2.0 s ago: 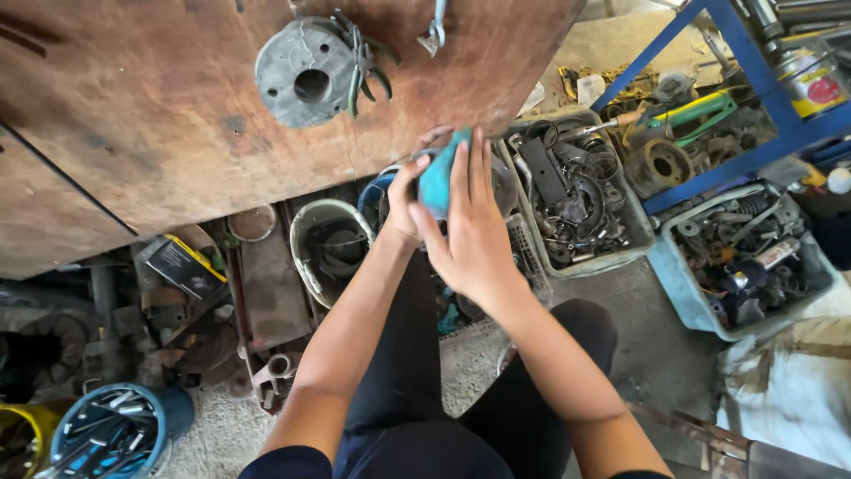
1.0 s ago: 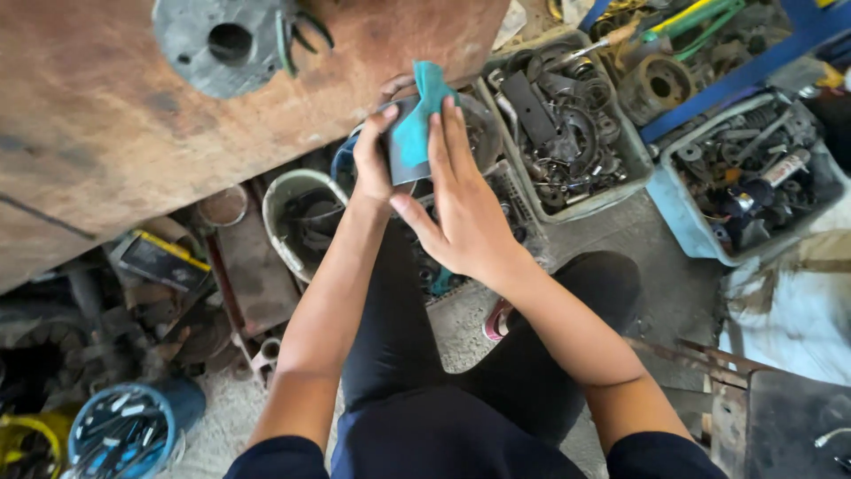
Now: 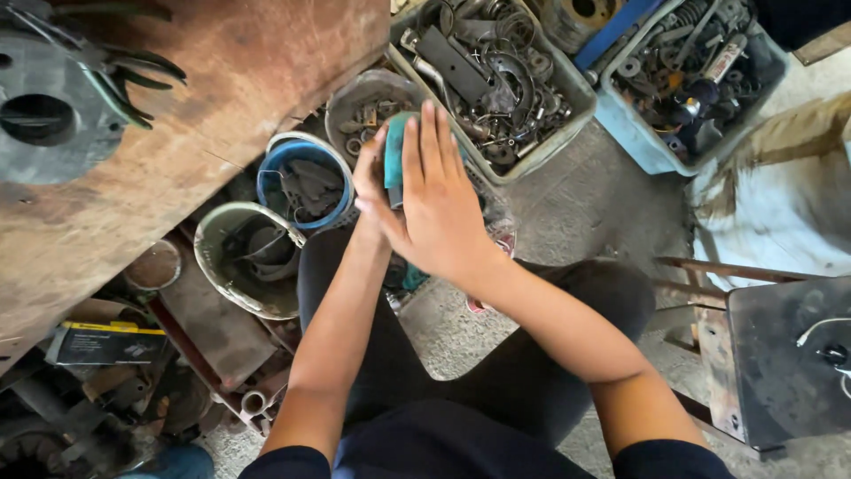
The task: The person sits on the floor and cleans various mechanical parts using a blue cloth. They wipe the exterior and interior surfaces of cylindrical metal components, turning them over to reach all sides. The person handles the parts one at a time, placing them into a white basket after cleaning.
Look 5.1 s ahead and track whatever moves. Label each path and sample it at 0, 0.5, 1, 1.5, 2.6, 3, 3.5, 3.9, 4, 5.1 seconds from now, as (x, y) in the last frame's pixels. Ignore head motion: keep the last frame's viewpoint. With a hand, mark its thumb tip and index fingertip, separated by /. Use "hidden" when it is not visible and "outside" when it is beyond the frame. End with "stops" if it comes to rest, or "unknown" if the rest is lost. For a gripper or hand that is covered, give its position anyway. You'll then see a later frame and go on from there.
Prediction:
teal-blue cloth: (395, 150) (424, 129) (427, 129) (424, 135) (423, 150) (433, 127) (411, 112) (425, 115) (434, 108) (435, 66)
dark gray hollow metal cylinder: (394, 184) (408, 153) (419, 169) (424, 148) (411, 138) (423, 161) (399, 144) (410, 144) (417, 144) (410, 100)
left hand: (376, 134)/(405, 117) (392, 121)/(412, 111) (397, 128)/(422, 116) (395, 109)/(434, 98) (377, 107)/(422, 103) (399, 114)/(436, 102) (364, 104)/(404, 82) (373, 107)/(411, 93) (387, 108)/(417, 98) (390, 43)/(433, 56)
right hand: (366, 201)/(417, 121) (403, 181)/(446, 108) (404, 178)/(445, 104) (403, 196)/(435, 116) (437, 149)/(428, 130) (444, 119)/(456, 96) (391, 183)/(444, 107) (394, 163)/(449, 98) (398, 151)/(458, 90) (391, 155)/(453, 76)

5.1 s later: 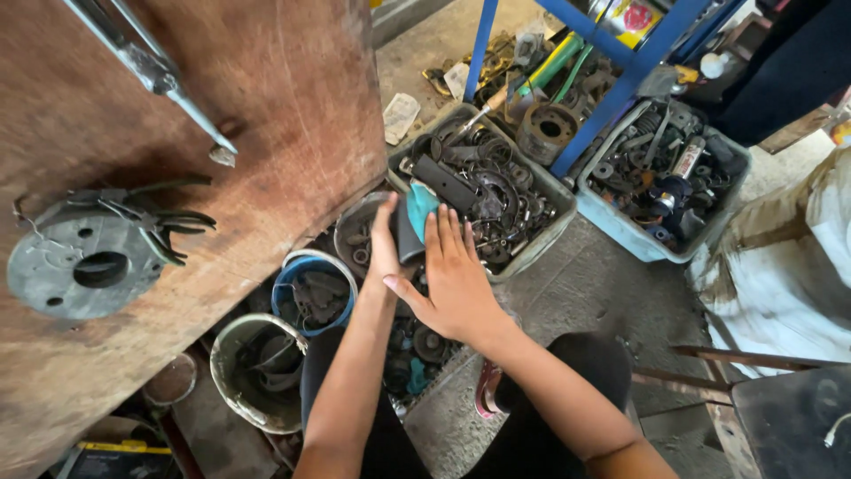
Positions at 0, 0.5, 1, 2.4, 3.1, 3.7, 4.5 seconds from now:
teal-blue cloth: (422, 210) (436, 214) (415, 219) (388, 231) (469, 218) (408, 241) (371, 235)
dark gray hollow metal cylinder: (407, 232) (420, 232) (406, 233) (385, 238) (406, 251) (410, 261) (377, 259)
left hand: (388, 193)/(423, 198) (404, 200)/(432, 203) (384, 197)/(415, 197) (353, 207)/(404, 204) (371, 219)/(423, 221) (375, 225)/(417, 228) (350, 229)/(385, 223)
right hand: (389, 281)/(437, 215) (407, 272)/(453, 218) (403, 270)/(426, 211) (406, 267)/(398, 250) (491, 187)/(485, 190) (442, 242)/(426, 243) (392, 278)/(382, 242)

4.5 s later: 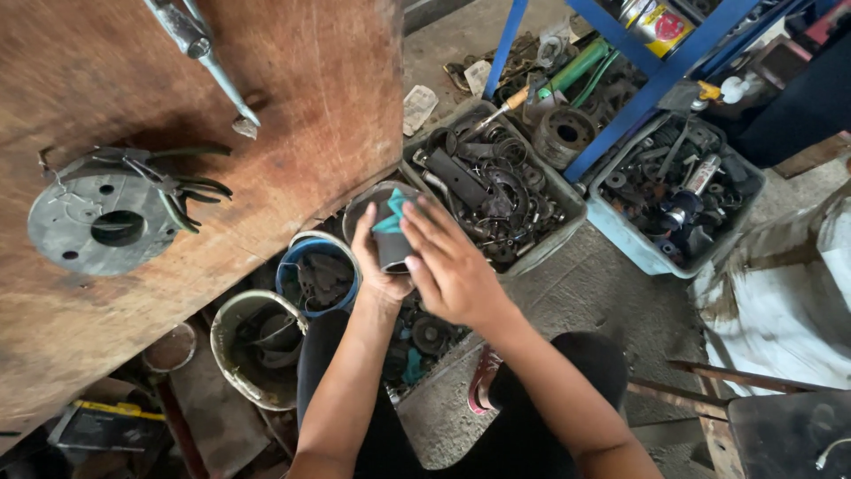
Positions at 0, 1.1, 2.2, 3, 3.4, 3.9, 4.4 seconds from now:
teal-blue cloth: (395, 213) (409, 222) (409, 236) (392, 228) (370, 254) (375, 245) (405, 211)
dark gray hollow metal cylinder: (395, 239) (400, 249) (392, 235) (392, 250) (378, 241) (372, 239) (397, 243)
left hand: (370, 206)/(406, 203) (357, 223)/(411, 212) (341, 202)/(410, 196) (355, 219)/(409, 218) (333, 223)/(397, 217) (329, 219)/(398, 206) (367, 215)/(407, 216)
right hand: (413, 259)/(405, 221) (427, 238)/(423, 224) (412, 260)/(406, 244) (413, 249)/(400, 235) (398, 276)/(385, 269) (397, 277)/(385, 268) (423, 238)/(416, 229)

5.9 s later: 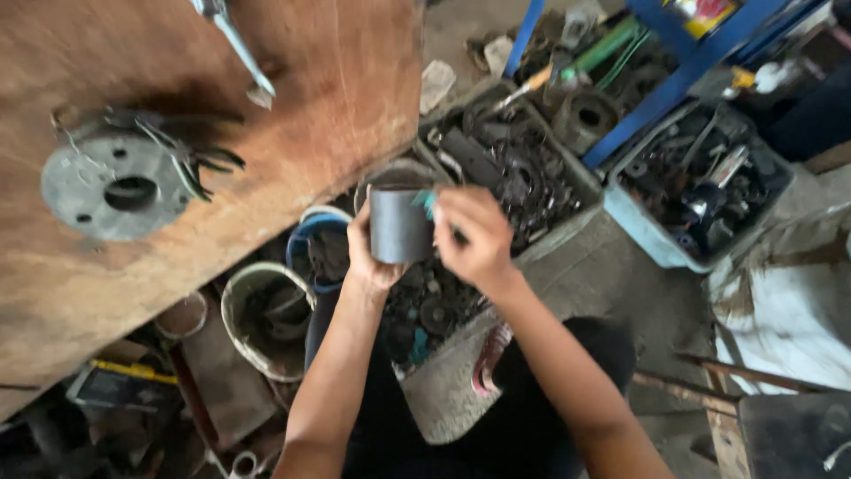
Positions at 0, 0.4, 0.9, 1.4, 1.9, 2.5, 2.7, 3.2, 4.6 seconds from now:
teal-blue cloth: (427, 204) (449, 196) (449, 255) hidden hidden hidden hidden hidden hidden
dark gray hollow metal cylinder: (400, 224) (421, 231) (441, 278) (437, 292) (430, 284) (429, 284) (429, 286) (433, 287) (442, 285)
left hand: (365, 189)/(407, 183) (383, 209)/(417, 207) (433, 259)/(432, 269) (430, 278)/(429, 284) (425, 269)/(415, 280) (431, 268)/(403, 270) (431, 271)/(403, 276) (433, 273)/(409, 275) (427, 281)/(412, 272)
right hand: (432, 216)/(433, 210) (453, 209)/(452, 203) (459, 263)/(454, 263) (455, 300)/(453, 298) (444, 312)/(451, 308) (435, 335)/(440, 303) (437, 336)/(441, 312) (449, 305)/(459, 300) (486, 305)/(490, 300)

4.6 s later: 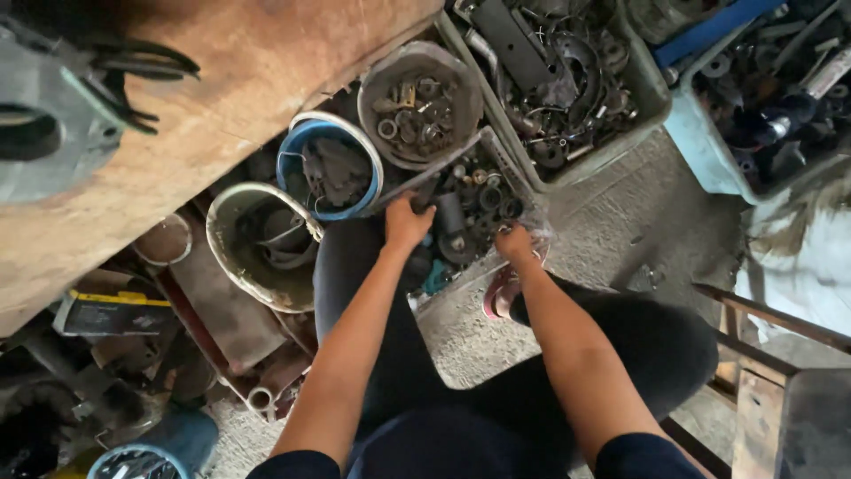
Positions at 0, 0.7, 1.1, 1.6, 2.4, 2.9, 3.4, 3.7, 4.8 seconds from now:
teal-blue cloth: hidden hidden hidden (519, 177) (467, 159) (422, 169) (434, 182) (429, 193) (536, 112)
oval metal block with two holes: hidden hidden (497, 233) (498, 154) (442, 161) (441, 160) (437, 174) (424, 178) (486, 133)
left hand: (435, 207)/(419, 194) (500, 251)/(494, 239) (499, 239)/(495, 232) (498, 165)/(495, 141) (399, 135)/(445, 119) (404, 116)/(453, 126) (405, 123)/(459, 138) (405, 128)/(455, 139) (454, 70)/(512, 69)
right hand: (497, 228)/(502, 221) (501, 238)/(507, 245) (507, 229)/(507, 232) (529, 155)/(516, 157) (483, 173)/(485, 146) (453, 201)/(429, 182) (470, 211)/(451, 202) (460, 225)/(445, 217) (531, 167)/(531, 153)

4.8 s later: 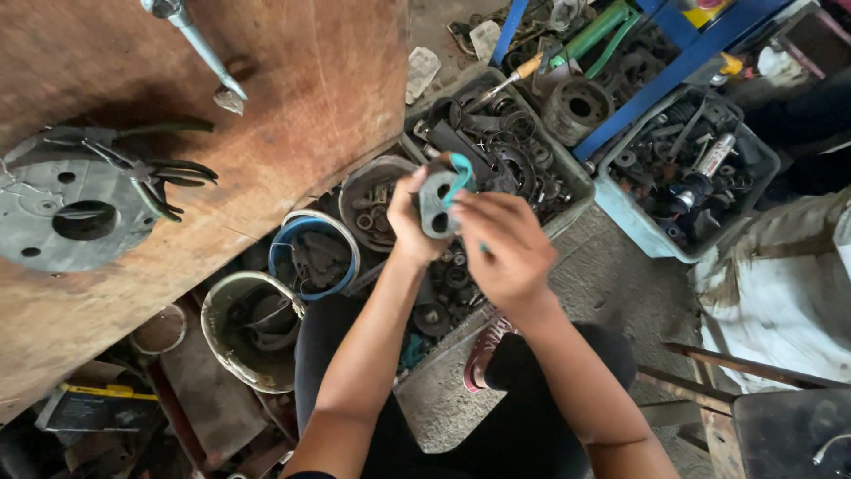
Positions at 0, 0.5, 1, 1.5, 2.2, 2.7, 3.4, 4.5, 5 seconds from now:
teal-blue cloth: (459, 180) (434, 212) (468, 256) (412, 226) (403, 237) (440, 210) (439, 175) (433, 200) (442, 204)
oval metal block with two holes: (440, 205) (416, 186) (454, 208) (407, 207) (412, 218) (413, 224) (434, 208) (411, 173) (413, 169)
left hand: (412, 166)/(451, 162) (384, 159)/(425, 161) (433, 195)/(468, 189) (373, 178)/(405, 168) (385, 186)/(424, 194) (388, 191)/(430, 188) (410, 173)/(438, 174) (381, 154)/(411, 146) (373, 147)/(418, 136)
right hand: (464, 215)/(459, 203) (432, 240)/(422, 226) (445, 230)/(440, 219) (423, 250)/(420, 239) (412, 262)/(397, 248) (446, 221)/(441, 210) (451, 226)/(438, 196) (436, 229)/(436, 216) (440, 226)/(443, 213)

